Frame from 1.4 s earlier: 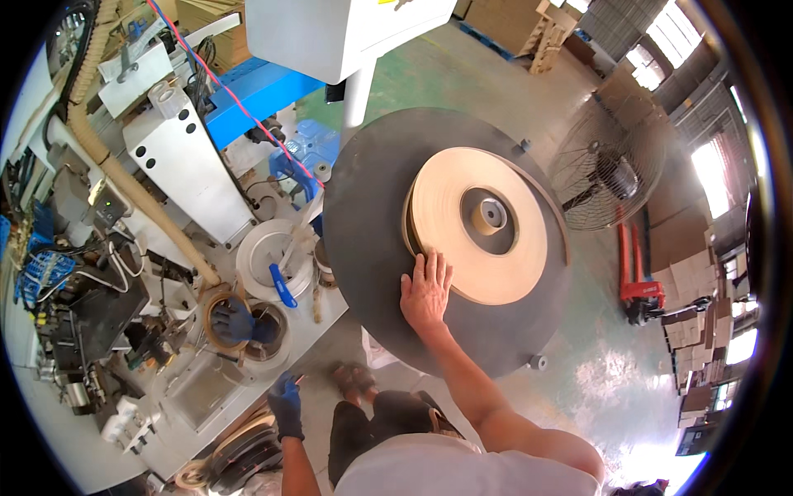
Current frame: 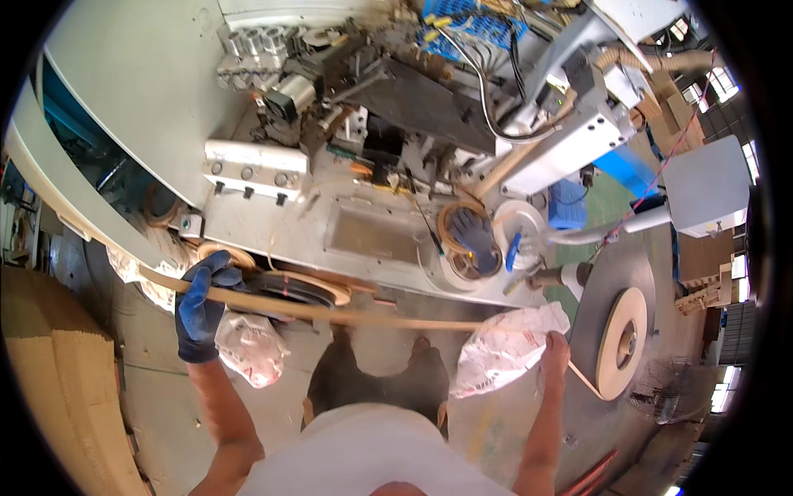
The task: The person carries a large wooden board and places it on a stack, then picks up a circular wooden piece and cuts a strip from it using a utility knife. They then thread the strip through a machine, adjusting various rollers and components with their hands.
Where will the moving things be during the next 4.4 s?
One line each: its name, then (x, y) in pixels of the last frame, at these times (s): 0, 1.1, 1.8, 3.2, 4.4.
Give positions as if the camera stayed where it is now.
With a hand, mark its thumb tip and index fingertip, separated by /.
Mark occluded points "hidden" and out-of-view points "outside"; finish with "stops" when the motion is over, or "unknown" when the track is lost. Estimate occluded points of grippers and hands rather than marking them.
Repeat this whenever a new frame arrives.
thin wooden edge-banding strip: (365, 319) (373, 174) (438, 95) (429, 118) (440, 122)
left hand: (201, 273)/(222, 252) (156, 121)/(180, 88) (338, 79)/(350, 64) (399, 71)/(408, 74) (355, 85)/(348, 79)
right hand: (549, 338)/(548, 334) (542, 268)/(544, 271) (509, 167)/(510, 168) (446, 101)/(444, 88) (445, 108)/(443, 109)

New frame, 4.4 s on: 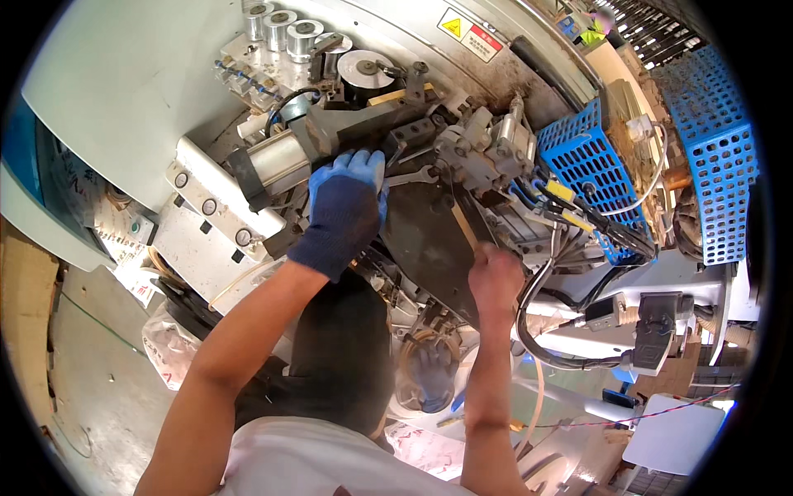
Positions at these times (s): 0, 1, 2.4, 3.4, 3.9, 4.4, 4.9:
thin wooden edge-banding strip: (466, 227) (465, 215) (467, 201) hidden hidden hidden hidden
left hand: (380, 180)/(375, 164) (381, 169)/(371, 162) (394, 165)/(384, 155) (398, 183)/(391, 166) (402, 196)/(398, 180) (410, 202)/(412, 183) (411, 205)/(413, 185)
right hand: (482, 254)/(480, 251) (476, 232)/(478, 235) (470, 208)/(473, 216) (473, 212)/(471, 202) (479, 227)/(471, 196) (490, 235)/(485, 210) (485, 228)/(481, 211)

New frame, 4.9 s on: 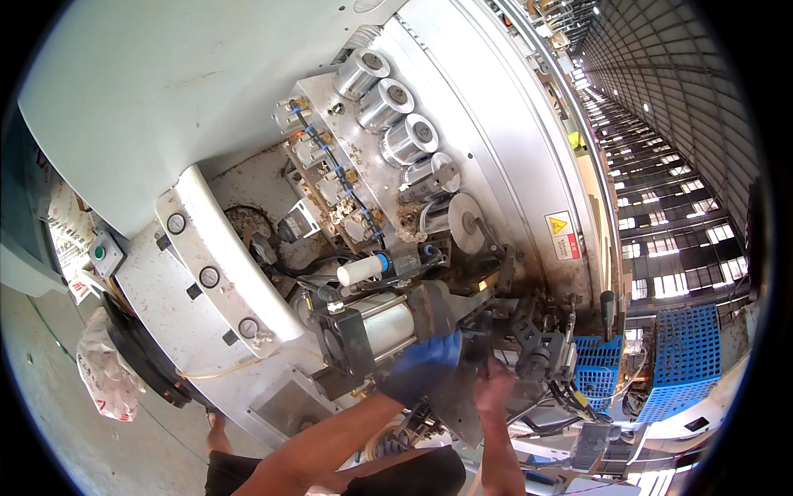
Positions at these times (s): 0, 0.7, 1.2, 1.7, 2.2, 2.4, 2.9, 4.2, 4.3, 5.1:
thin wooden edge-banding strip: hidden hidden hidden hidden (482, 360) hidden hidden (487, 338) stops
left hand: (444, 348)/(449, 329) (443, 351)/(450, 333) (441, 354)/(446, 335) (439, 352)/(440, 330) (441, 335)/(442, 319) (441, 331)/(441, 316) (439, 333)/(440, 314) (442, 322)/(434, 315) (442, 321)/(434, 314) (454, 321)/(453, 310)
right hand: (485, 366)/(486, 352) (488, 370)/(487, 352) (484, 364)/(488, 348) (479, 369)/(486, 353) (473, 377)/(480, 360) (473, 380)/(478, 360) (468, 375)/(468, 371) (473, 360)/(477, 346) (475, 359)/(479, 347) (473, 353)/(477, 350)

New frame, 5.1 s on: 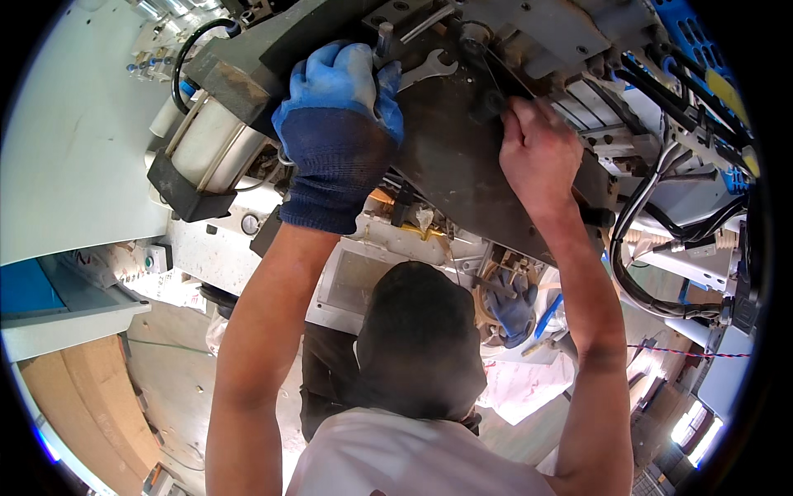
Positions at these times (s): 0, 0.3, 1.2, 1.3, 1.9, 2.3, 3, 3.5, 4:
thin wooden edge-banding strip: (519, 82) (522, 83) (514, 74) (514, 74) (512, 73) (508, 66) hidden hidden (540, 99)
left hand: (388, 65)/(369, 53) (390, 65)/(367, 51) (394, 68)/(369, 54) (394, 69)/(369, 54) (393, 69)/(367, 53) (391, 69)/(368, 54) (389, 75)/(371, 61) (421, 100)/(402, 80) (437, 100)/(420, 92)
right hand: (508, 110)/(510, 102) (512, 109)/(512, 102) (519, 109)/(508, 88) (519, 108)/(510, 88) (521, 105)/(521, 106) (520, 99)/(514, 96) (518, 115)/(506, 87) (528, 135)/(517, 93) (544, 134)/(530, 97)

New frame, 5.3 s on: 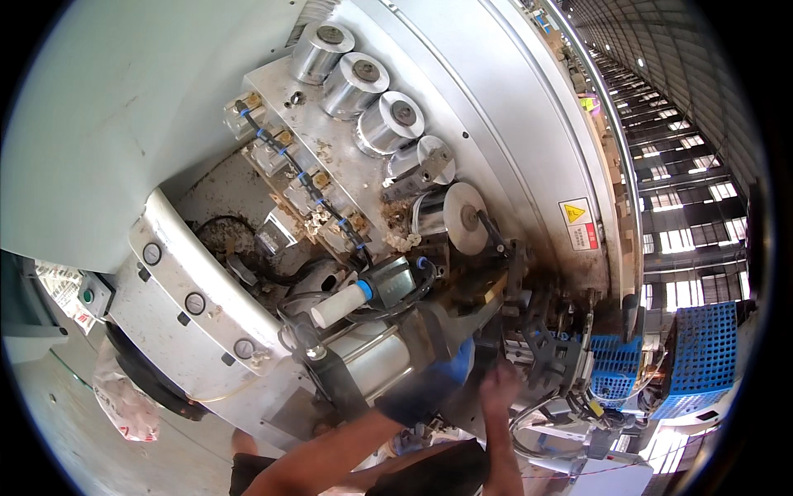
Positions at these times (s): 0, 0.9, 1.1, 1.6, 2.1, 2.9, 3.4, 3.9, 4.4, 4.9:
thin wooden edge-banding strip: hidden hidden hidden (475, 393) (455, 426) (448, 430) (454, 415) (446, 415) (453, 413) (482, 363)
left hand: (451, 368)/(459, 343) (451, 370)/(461, 348) (442, 368)/(454, 347) (454, 337)/(455, 319) (448, 418)/(447, 392) (440, 446)/(447, 412) (439, 420)/(440, 402) (433, 409)/(427, 403) (433, 417)/(429, 404) (438, 409)/(433, 376)
right hand: (494, 368)/(495, 350) (494, 372)/(496, 354) (492, 383)/(492, 372) (483, 431)/(485, 428) (477, 433)/(480, 431) (477, 418)/(478, 415) (473, 416)/(477, 413) (458, 416)/(464, 414) (461, 409)/(468, 409) (487, 393)/(492, 390)

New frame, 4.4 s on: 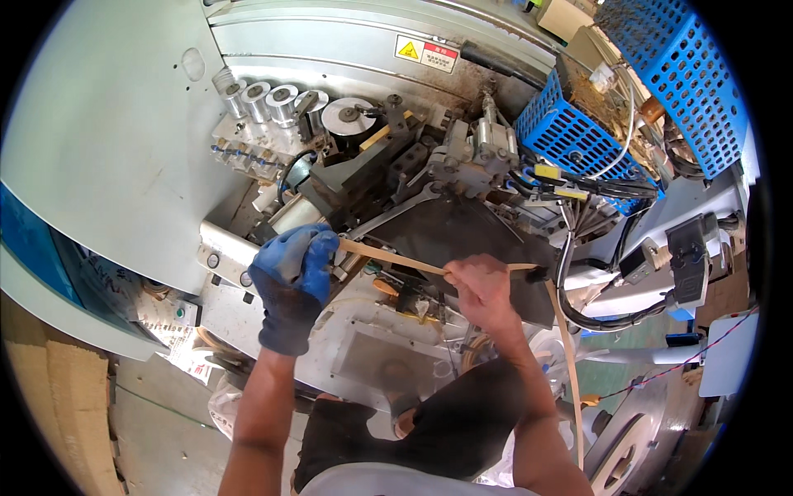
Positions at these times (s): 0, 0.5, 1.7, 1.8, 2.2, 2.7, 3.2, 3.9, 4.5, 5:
thin wooden edge-banding strip: (399, 259) (461, 223) (485, 233) (486, 234) (492, 224) (490, 231) (490, 221) (485, 197) (491, 203) hidden
left hand: (323, 237)/(325, 233) (319, 227)/(336, 217) (393, 212)/(382, 209) (393, 211)/(383, 208) (400, 199)/(389, 195) (402, 202)/(391, 179) (404, 202)/(392, 177) (405, 206)/(393, 179) (416, 206)/(399, 178) (427, 226)/(424, 199)
right hand: (450, 274)/(448, 268) (493, 257)/(493, 251) (507, 249)/(504, 240) (507, 249)/(505, 240) (512, 251)/(509, 241) (506, 244)/(505, 235) (497, 240)/(496, 229) (487, 219)/(485, 211) (493, 228)/(495, 229) (505, 234)/(501, 220)

